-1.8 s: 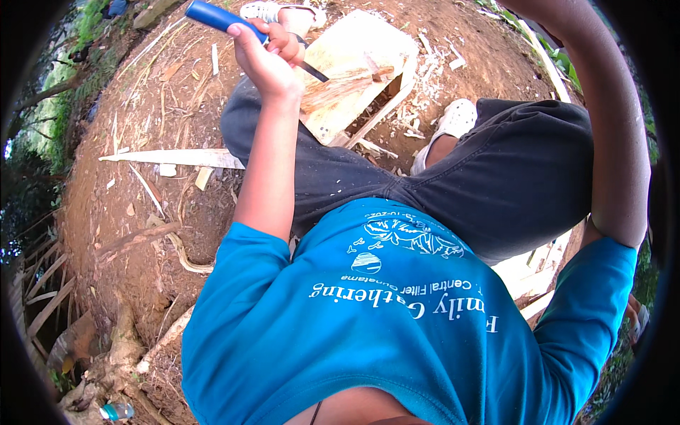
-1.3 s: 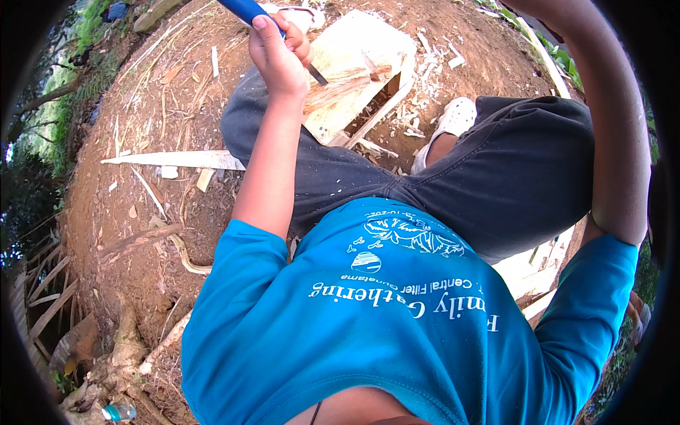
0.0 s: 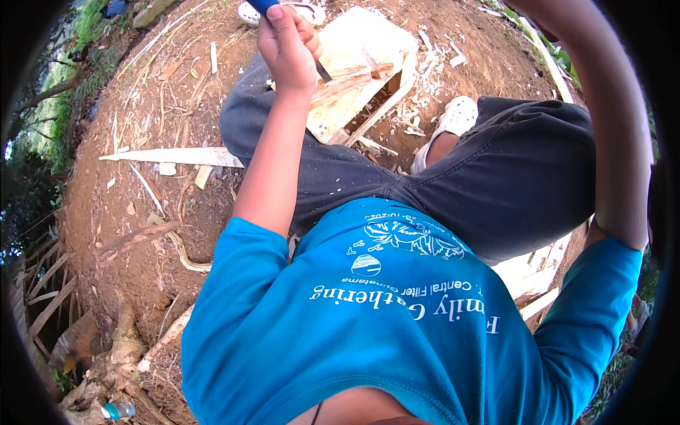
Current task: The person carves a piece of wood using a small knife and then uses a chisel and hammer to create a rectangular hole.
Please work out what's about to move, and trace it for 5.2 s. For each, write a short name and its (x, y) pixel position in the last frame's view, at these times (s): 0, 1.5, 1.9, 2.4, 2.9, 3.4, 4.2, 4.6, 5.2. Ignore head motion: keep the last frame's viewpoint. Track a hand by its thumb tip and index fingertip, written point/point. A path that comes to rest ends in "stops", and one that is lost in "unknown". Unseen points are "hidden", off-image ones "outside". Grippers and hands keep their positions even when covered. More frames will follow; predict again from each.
blue-handled chisel: (268, 7) (243, 38) (230, 25) (246, 17) (252, 12) (250, 16) (250, 30) (236, 24) (241, 22)
left hand: (269, 8)/(296, 17) (230, 38)/(268, 35) (226, 30)/(264, 31) (247, 20)/(278, 27) (255, 18)/(284, 26) (259, 16)/(286, 28) (255, 35)/(284, 40) (235, 30)/(268, 35) (243, 28)/(274, 33)

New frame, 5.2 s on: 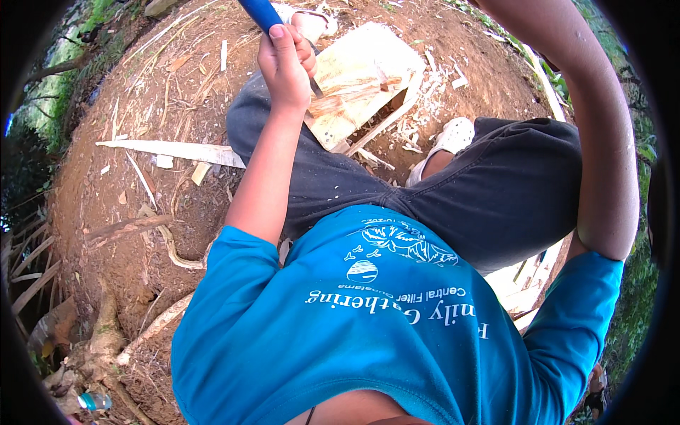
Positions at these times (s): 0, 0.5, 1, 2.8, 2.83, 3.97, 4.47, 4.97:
blue-handled chisel: (270, 21) (272, 29) (226, 43) (279, 30) (270, 31) (325, 14) (330, 10) (367, 9)
left hand: (272, 27)/(297, 37) (279, 29)/(302, 39) (228, 48)/(263, 50) (273, 43)/(300, 51) (271, 38)/(300, 45) (329, 24)/(346, 32) (333, 12)/(351, 13) (384, 19)/(376, 6)

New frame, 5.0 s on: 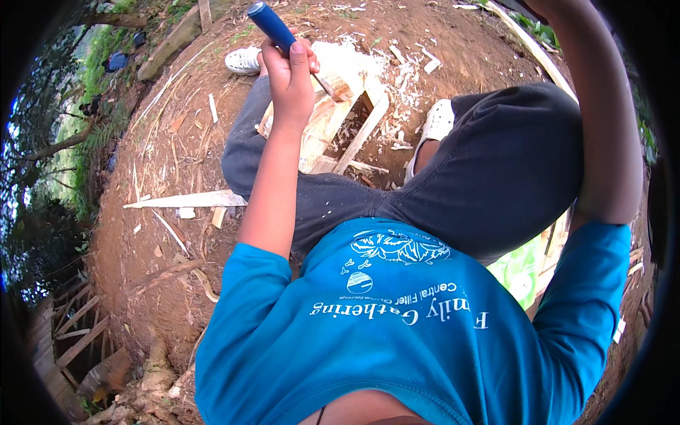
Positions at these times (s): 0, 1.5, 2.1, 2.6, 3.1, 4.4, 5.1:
blue-handled chisel: (285, 39) (331, 29) (327, 29) (330, 31) (330, 30) (290, 13) (275, 20)
wooden-handled hammer: hidden outside outside outside outside (437, 2) outside
left hand: (301, 42)/(294, 31) (345, 41)/(340, 26) (344, 39)/(338, 27) (346, 39)/(339, 24) (344, 37)/(337, 23) (299, 15)/(298, 20) (291, 14)/(283, 13)

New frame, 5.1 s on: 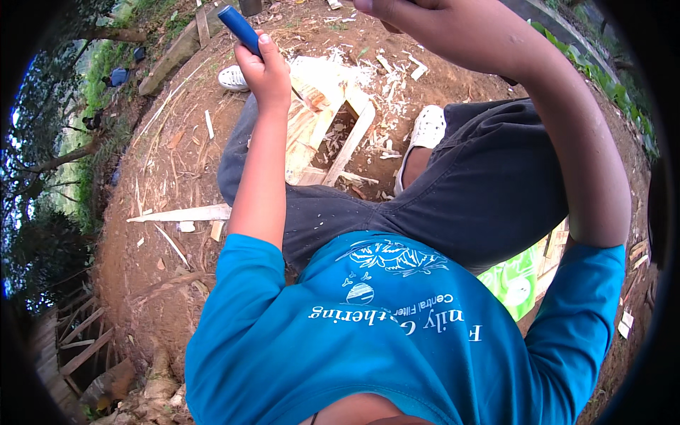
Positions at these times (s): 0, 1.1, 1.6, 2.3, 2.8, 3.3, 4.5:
blue-handled chisel: (253, 41) (273, 44) (255, 48) (263, 44) (280, 45) (277, 41) (228, 32)
wooden-handled hammer: (351, 2) (327, 12) outside outside outside hidden hidden
left hand: (266, 35)/(261, 34) (289, 43)/(280, 40) (272, 52)/(270, 47) (269, 29)/(275, 40) (293, 37)/(292, 38) (292, 33)/(291, 39) (237, 17)/(240, 29)
right hand: outside outside outside (301, 2)/outside outside outside outside

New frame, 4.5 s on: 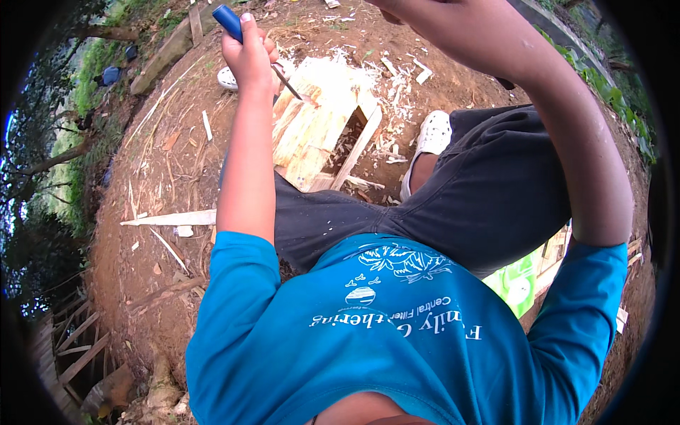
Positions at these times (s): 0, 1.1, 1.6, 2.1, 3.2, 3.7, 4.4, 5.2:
blue-handled chisel: (237, 31) (255, 46) (265, 42) (290, 62) (264, 35) (267, 64) (293, 48) (298, 54)
wooden-handled hammer: hidden (424, 11) hidden hidden (243, 23) (325, 34) hidden hidden
left hand: (247, 15)/(250, 28) (268, 30)/(266, 41) (284, 26)/(275, 35) (312, 43)/(306, 56) (280, 24)/(279, 40) (244, 33)/(261, 43) (298, 39)/(309, 55) (311, 39)/(309, 52)
right hand: outside outside outside outside (365, 23)/(330, 6) (370, 50)/(343, 31) outside (377, 4)/outside

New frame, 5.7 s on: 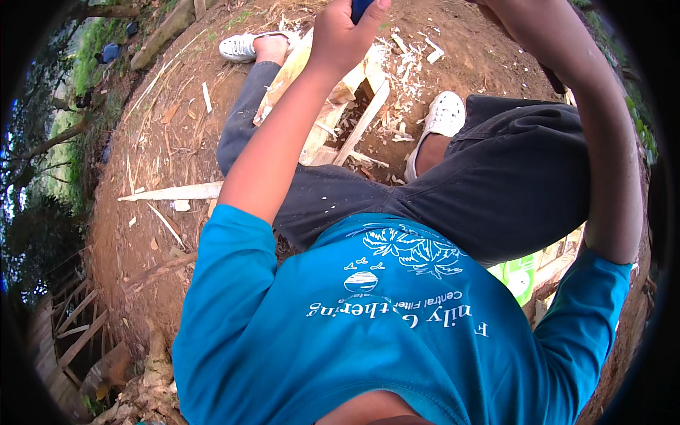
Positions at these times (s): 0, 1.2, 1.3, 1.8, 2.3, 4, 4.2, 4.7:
blue-handled chisel: (359, 11) (278, 11) (271, 16) (269, 25) (262, 32) (293, 2) outside (274, 17)
left hand: outside/(368, 12) outside outside (290, 10)/(269, 13) (277, 17)/(263, 19) outside outside (292, 9)/(293, 9)

